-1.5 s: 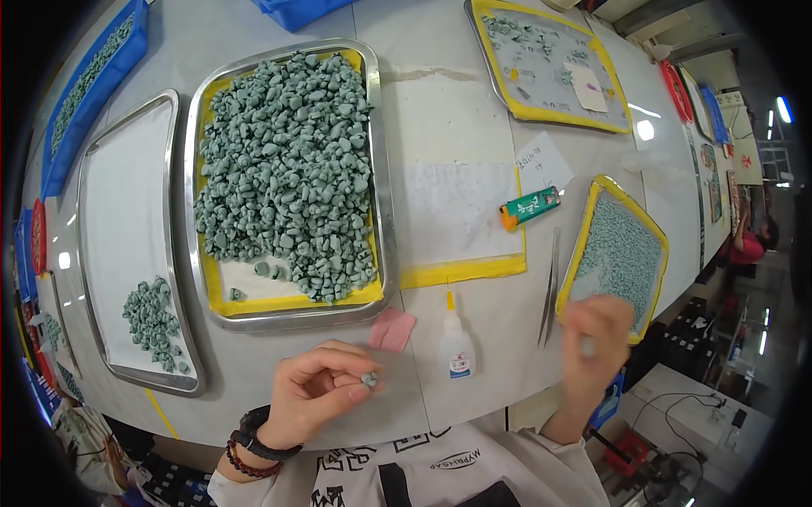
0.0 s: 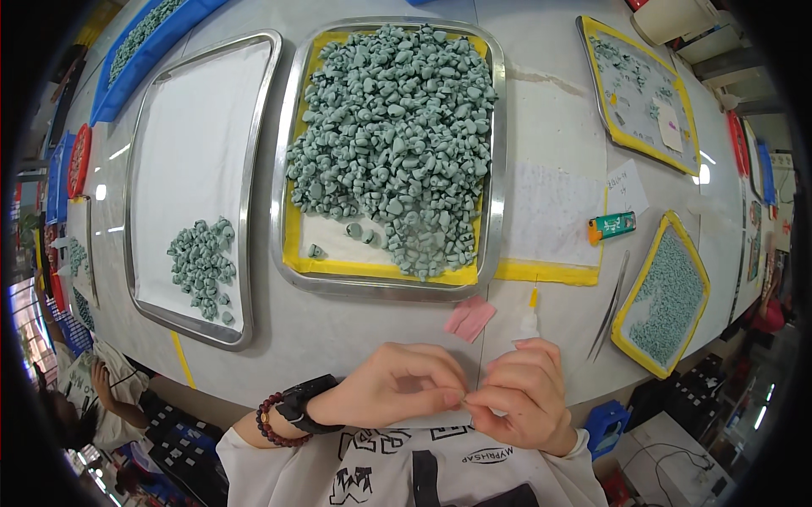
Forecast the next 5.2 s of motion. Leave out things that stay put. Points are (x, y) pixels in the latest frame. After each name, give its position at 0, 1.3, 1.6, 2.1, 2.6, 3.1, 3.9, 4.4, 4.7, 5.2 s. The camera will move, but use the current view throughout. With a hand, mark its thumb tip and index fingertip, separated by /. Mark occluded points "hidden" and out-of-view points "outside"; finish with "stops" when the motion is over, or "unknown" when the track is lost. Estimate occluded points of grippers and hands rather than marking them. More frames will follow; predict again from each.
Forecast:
white glue bottle with yellow nozzle: (529, 327) (529, 327) (529, 327) (529, 327) (529, 327) (529, 327) (530, 356) (579, 440) (537, 425) (526, 418)
small green figurine: (316, 251) (316, 251) (316, 251) (316, 251) (316, 251) (316, 251) (394, 317) (458, 365) (450, 359) (447, 361)
left hand: (450, 400)/(459, 399) (446, 394)/(469, 375) (444, 395)/(463, 383) (447, 394)/(466, 379) (444, 386)/(465, 374) (443, 381)/(463, 372) (306, 264)/(320, 242) (442, 374)/(462, 345) (440, 374)/(456, 347) (441, 378)/(451, 349)
right hand: (465, 401)/(472, 395) (472, 393)/(477, 387) (469, 393)/(478, 391) (474, 391)/(480, 385) (474, 385)/(480, 378) (469, 385)/(473, 380) (492, 382)/(526, 336) (553, 478)/(559, 406) (538, 458)/(503, 392) (523, 445)/(489, 388)

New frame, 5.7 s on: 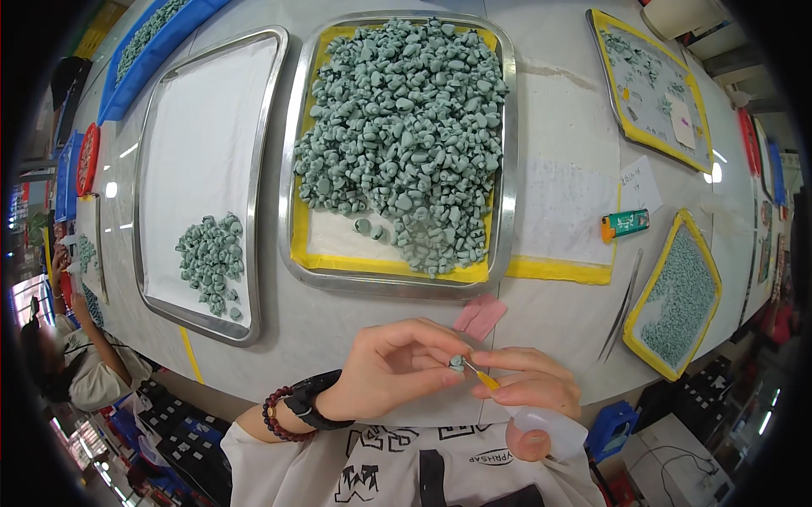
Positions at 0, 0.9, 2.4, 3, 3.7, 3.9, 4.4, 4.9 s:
white glue bottle with yellow nozzle: (537, 423) (534, 331) stops
small green figurine: (455, 363) (450, 357) (470, 384) (469, 386) (470, 385) (469, 388) (466, 384) (465, 376)
left hand: (448, 381)/(459, 349) (444, 370)/(443, 343) (459, 395)/(480, 372) (453, 390)/(473, 374) (451, 387)/(470, 377) (450, 389)/(468, 380) (452, 389)/(472, 376) (446, 378)/(473, 366)
right hand: (534, 450)/(504, 390) (672, 327)/(676, 322) (472, 385)/(489, 381) (474, 390)/(487, 384) (484, 390)/(485, 388) (481, 390)/(484, 390) (480, 390)/(485, 387) (478, 381)/(483, 376)

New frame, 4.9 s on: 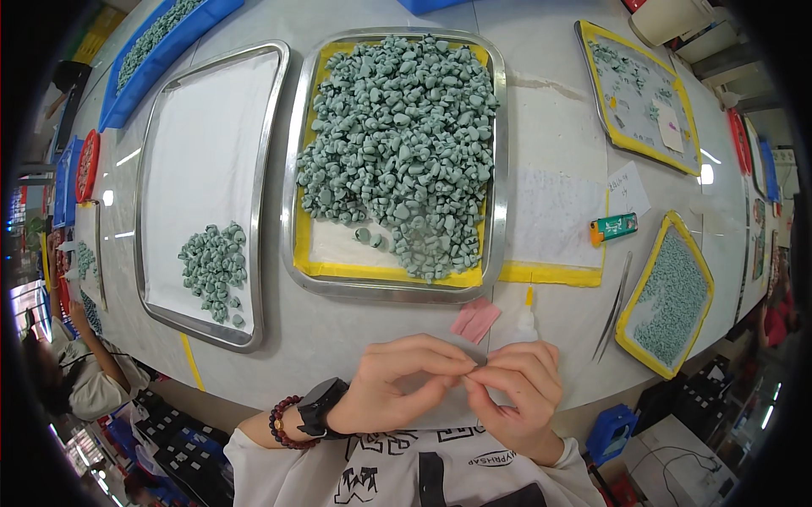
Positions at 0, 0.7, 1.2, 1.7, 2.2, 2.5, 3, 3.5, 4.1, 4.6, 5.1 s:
white glue bottle with yellow nozzle: (527, 327) (531, 384) (588, 434) (537, 426) (527, 421) (528, 420) (529, 419) (548, 423) (528, 337) stops
small green figurine: (362, 234) (365, 234) (436, 367) (452, 359) (451, 363) (453, 364) (451, 365) (453, 366) (439, 365) (441, 363) (468, 397)
left hand: (443, 378)/(469, 366) (339, 257)/(349, 231) (414, 363)/(435, 337) (442, 370)/(454, 349) (442, 376)/(458, 342) (445, 378)/(456, 347) (445, 381)/(457, 350) (444, 380)/(454, 351) (439, 374)/(437, 351) (436, 374)/(445, 351) (459, 408)/(485, 377)
right hand: (474, 381)/(479, 375) (491, 400)/(522, 370) (543, 468)/(564, 406) (542, 479)/(497, 397) (528, 458)/(486, 389) (529, 448)/(487, 388) (526, 447)/(488, 390) (517, 431)/(505, 387) (661, 327)/(666, 320) (657, 314)/(662, 310) (506, 392)/(505, 391)

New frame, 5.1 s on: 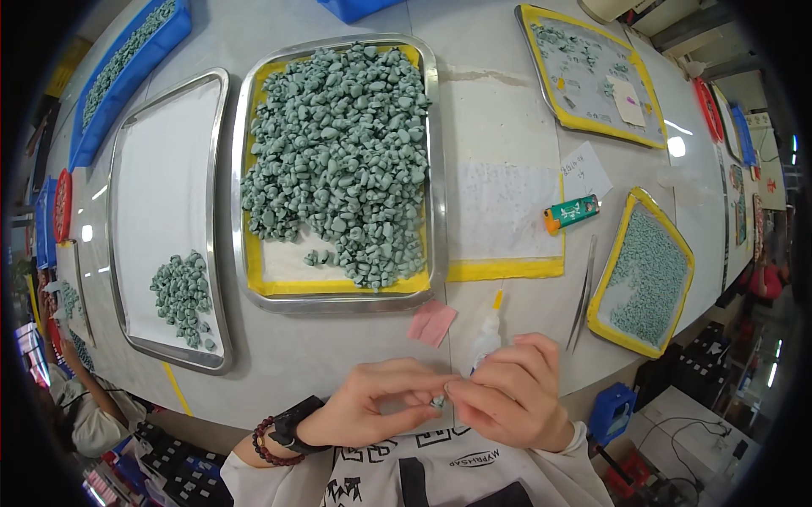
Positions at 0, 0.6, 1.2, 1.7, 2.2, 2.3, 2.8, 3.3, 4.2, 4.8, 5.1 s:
white glue bottle with yellow nozzle: (487, 340) (487, 340) (487, 340) (487, 340) (487, 340) (487, 340) (487, 340) (487, 340) (521, 412) (504, 430) (495, 425)
small green figurine: (438, 401) (429, 408) (431, 395) (428, 393) (430, 392) (431, 394) (429, 391) (426, 389) hidden hidden hidden
small green figurine: (312, 257) (312, 257) (312, 257) (312, 257) (312, 257) (312, 257) (312, 257) (312, 257) (308, 258) (424, 368) (423, 367)
left hand: (429, 413)/(451, 381) (420, 424)/(443, 399) (421, 412)/(436, 383) (420, 406)/(437, 383) (417, 401)/(431, 384) (417, 400)/(430, 385) (413, 398)/(427, 388) (416, 395)/(431, 380) (313, 279)/(321, 249) (412, 382)/(424, 352) (412, 382)/(422, 352)
right hand: (476, 393)/(471, 393) (455, 404)/(451, 403) (454, 401)/(446, 398) (454, 401)/(444, 399) (448, 396)/(452, 389) (449, 395)/(451, 390) (446, 393)/(444, 390) (443, 390)/(446, 385) (468, 425)/(509, 381) (524, 449)/(469, 393) (507, 446)/(463, 391)

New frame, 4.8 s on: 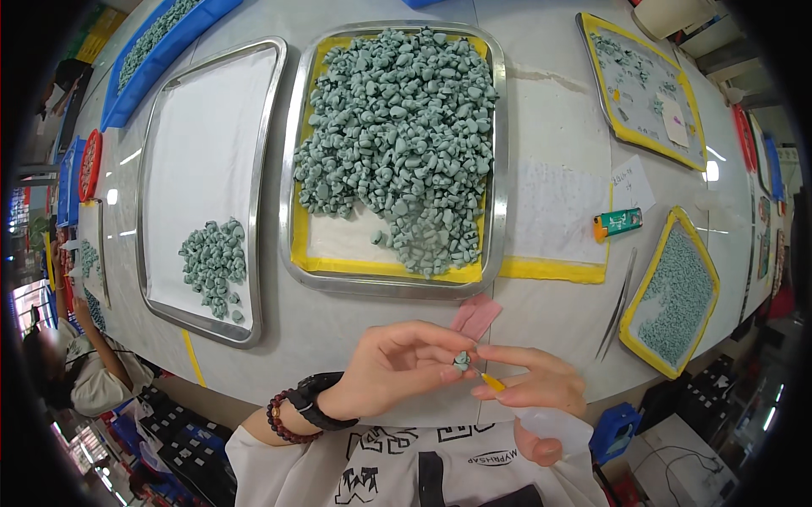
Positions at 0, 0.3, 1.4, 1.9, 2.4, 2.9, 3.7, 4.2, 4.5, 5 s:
white glue bottle with yellow nozzle: (548, 427) (540, 422) (543, 356) (538, 331) stops
small green figurine: (462, 361) (460, 361) (447, 365) (449, 365) (455, 367) (462, 381) (465, 379) (474, 398) hidden hidden
left hand: (447, 375)/(464, 345) (447, 375)/(461, 345) (440, 378)/(447, 352) (437, 376)/(450, 353) (445, 379)/(456, 357) (449, 393)/(465, 373) (451, 391)/(469, 371) (457, 397)/(469, 387) (454, 394)/(458, 389) (456, 392)/(461, 390)
right hand: (556, 450)/(507, 390) (540, 446)/(500, 387) (526, 346)/(534, 328) (662, 311)/(666, 308) (656, 302)/(661, 300) (663, 305)/(667, 300) (645, 331)/(650, 332) (487, 401)/(486, 394) (477, 398)/(475, 391) (482, 395)/(477, 387)

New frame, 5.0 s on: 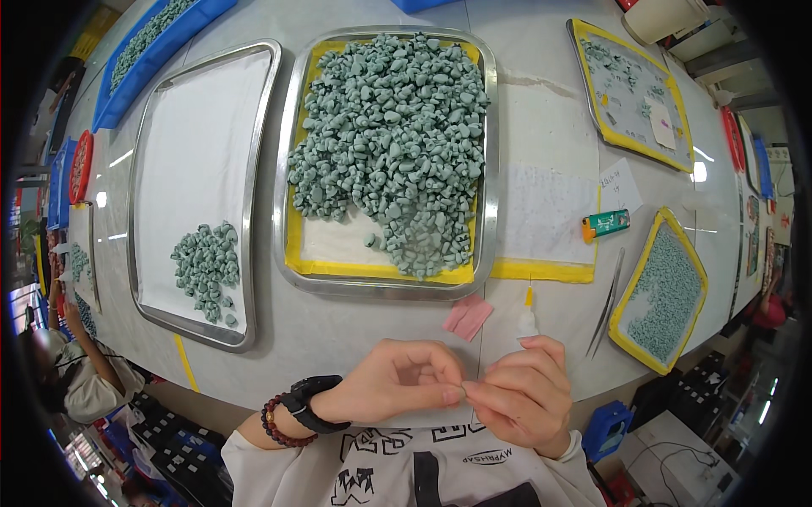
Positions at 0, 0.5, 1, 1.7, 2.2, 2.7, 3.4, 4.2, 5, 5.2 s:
white glue bottle with yellow nozzle: (527, 324) (527, 324) (527, 324) (527, 324) (527, 324) (527, 324) (527, 324) (535, 352) (596, 420) (572, 441)
small green figurine: hidden hidden hidden hidden hidden hidden hidden hidden (410, 368) (449, 349)
left hand: (451, 391)/(455, 389) (451, 403)/(459, 397) (448, 383)/(459, 385) (451, 389)/(471, 368) (447, 382)/(465, 360) (448, 385)/(468, 367) (444, 382)/(466, 365) (256, 301)/(253, 276) (408, 347)/(420, 318) (441, 364)/(463, 330)
right hand: (476, 394)/(471, 385) (465, 403)/(465, 395) (473, 389)/(473, 387) (485, 382)/(478, 382) (483, 386)/(470, 376) (473, 385)/(480, 374) (473, 384)/(476, 376) (499, 377)/(524, 326) (554, 447)/(587, 378) (558, 480)/(543, 412)

